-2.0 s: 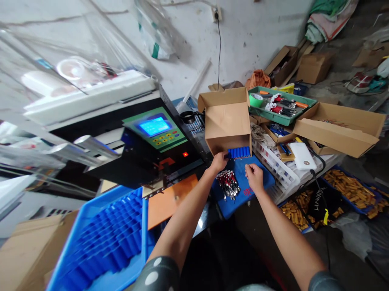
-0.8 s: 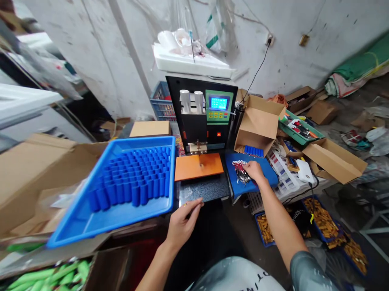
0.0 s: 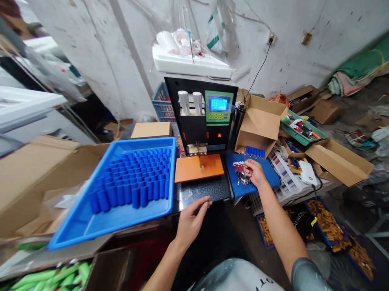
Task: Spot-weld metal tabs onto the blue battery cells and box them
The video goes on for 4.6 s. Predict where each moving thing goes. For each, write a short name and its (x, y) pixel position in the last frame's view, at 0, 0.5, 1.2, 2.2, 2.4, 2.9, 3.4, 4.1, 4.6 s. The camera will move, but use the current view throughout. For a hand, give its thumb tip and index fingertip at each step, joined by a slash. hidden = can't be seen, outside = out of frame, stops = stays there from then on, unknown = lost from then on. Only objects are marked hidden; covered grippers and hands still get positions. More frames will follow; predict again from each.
metal tab with wire lead: (245, 167) (206, 182) (201, 186) (202, 183) (202, 183) (196, 196) (191, 206) (206, 194) (206, 195)
left hand: (208, 204)/(209, 198) (207, 179)/(207, 182) (202, 186)/(201, 186) (204, 188)/(204, 189) (204, 188)/(203, 190) (199, 199)/(195, 204) (190, 212)/(189, 215) (116, 202)/(115, 199) (98, 209)/(100, 188)
right hand: (244, 162)/(246, 164) (207, 187)/(208, 189) (206, 189)/(207, 192) (205, 189)/(207, 192) (204, 190)/(208, 193) (198, 199)/(199, 196) (190, 209)/(194, 209) (202, 189)/(204, 190) (203, 190)/(205, 191)

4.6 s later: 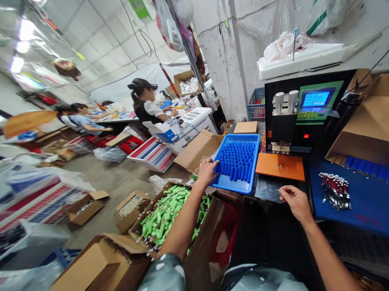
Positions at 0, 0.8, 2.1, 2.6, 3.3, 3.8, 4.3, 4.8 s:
blue battery cell: (216, 168) (245, 167) (278, 162) (278, 160) (278, 160) (278, 160) (278, 160) (282, 162)
metal tab with wire lead: (281, 196) (286, 191) (290, 163) (282, 158) (281, 158) (282, 158) (282, 158) (285, 159)
left hand: (217, 173)/(219, 161) (249, 168)/(247, 161) (282, 165)/(281, 166) (280, 164)/(282, 163) (280, 164)/(282, 163) (280, 164)/(282, 163) (282, 164)/(281, 164) (276, 173)/(276, 174)
right hand: (279, 189)/(280, 191) (288, 187)/(287, 191) (291, 160)/(291, 163) (283, 156)/(283, 159) (282, 156)/(281, 159) (282, 156)/(282, 159) (283, 160)/(286, 166) (285, 159)/(287, 166)

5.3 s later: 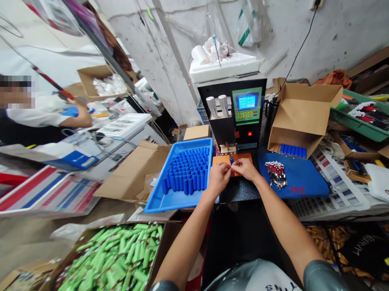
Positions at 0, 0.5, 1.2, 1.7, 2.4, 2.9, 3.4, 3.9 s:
blue battery cell: (232, 161) (231, 161) (230, 160) (231, 160) (230, 160) (230, 160) (230, 160) (243, 163)
metal tab with wire lead: (232, 167) (235, 165) (235, 159) (234, 157) (233, 158) (232, 158) (233, 158) hidden
left hand: (230, 169)/(232, 170) (232, 173)/(238, 166) (234, 163)/(234, 162) (234, 164)/(235, 162) (233, 164)/(236, 159) (233, 164)/(236, 157) (235, 163)/(236, 160) (246, 165)/(245, 161)
right hand: (231, 167)/(232, 168) (237, 162)/(238, 165) (236, 157)/(239, 162) (234, 155)/(238, 161) (232, 155)/(234, 161) (232, 155)/(235, 162) (233, 157)/(234, 161) (300, 159)/(298, 163)

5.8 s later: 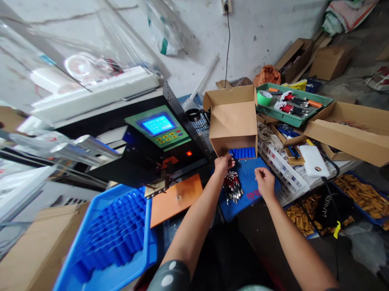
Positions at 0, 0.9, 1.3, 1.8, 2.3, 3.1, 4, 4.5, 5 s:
blue battery cell: hidden hidden hidden hidden hidden hidden hidden (66, 275) (61, 290)
metal tab with wire lead: hidden hidden hidden hidden (223, 177) (187, 201) (141, 248) (161, 243) (169, 238)
left hand: (233, 155)/(231, 157) (231, 159)/(233, 153) (220, 173)/(220, 169) (146, 237)/(154, 225) (143, 236)/(155, 224) (163, 237)/(165, 228) (135, 254)/(143, 253) (65, 284)/(57, 265) outside/(73, 277)
right hand: (256, 170)/(255, 172) (256, 169)/(255, 172) (254, 169)/(253, 170) (227, 177)/(227, 179) (224, 175)/(227, 179) (182, 192)/(190, 193) (134, 253)/(151, 247) (153, 244)/(167, 239) (162, 237)/(175, 233)

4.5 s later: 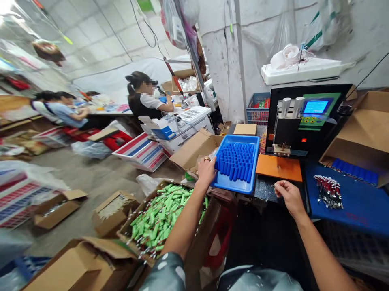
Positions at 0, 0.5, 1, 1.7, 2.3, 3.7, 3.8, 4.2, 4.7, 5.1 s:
blue battery cell: (216, 165) (215, 170) (259, 166) (278, 162) stops
metal tab with wire lead: (275, 188) (278, 189) (287, 186) (291, 166) (282, 159) (281, 159) (281, 159) (282, 161) (284, 162) (279, 168)
left hand: (215, 169)/(215, 158) (217, 173)/(219, 168) (261, 170)/(259, 163) (282, 166)/(282, 162) (281, 165)/(281, 160) (280, 165)/(280, 160) (280, 165)/(280, 161) (282, 165)/(282, 161) (277, 174)/(277, 174) (278, 170)/(279, 171)
right hand: (274, 184)/(275, 188) (278, 184)/(279, 189) (288, 182)/(288, 187) (294, 163)/(292, 167) (283, 158)/(282, 161) (282, 158)/(282, 160) (283, 158)/(282, 160) (284, 163)/(284, 167) (285, 163)/(286, 168) (281, 167)/(281, 169)

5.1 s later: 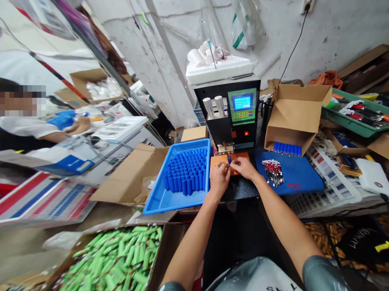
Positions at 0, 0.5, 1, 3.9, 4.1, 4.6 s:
blue battery cell: (229, 160) (230, 159) (226, 160) (256, 155) (273, 143) (274, 145)
left hand: (230, 168)/(231, 168) (231, 171)/(235, 161) (231, 162)/(231, 159) (259, 159)/(259, 154) (274, 147)/(272, 144) (270, 151)/(274, 149)
right hand: (230, 164)/(231, 165) (235, 159)/(238, 164) (234, 157)/(237, 162) (305, 160)/(302, 165) (302, 164)/(298, 168) (304, 164)/(300, 168)

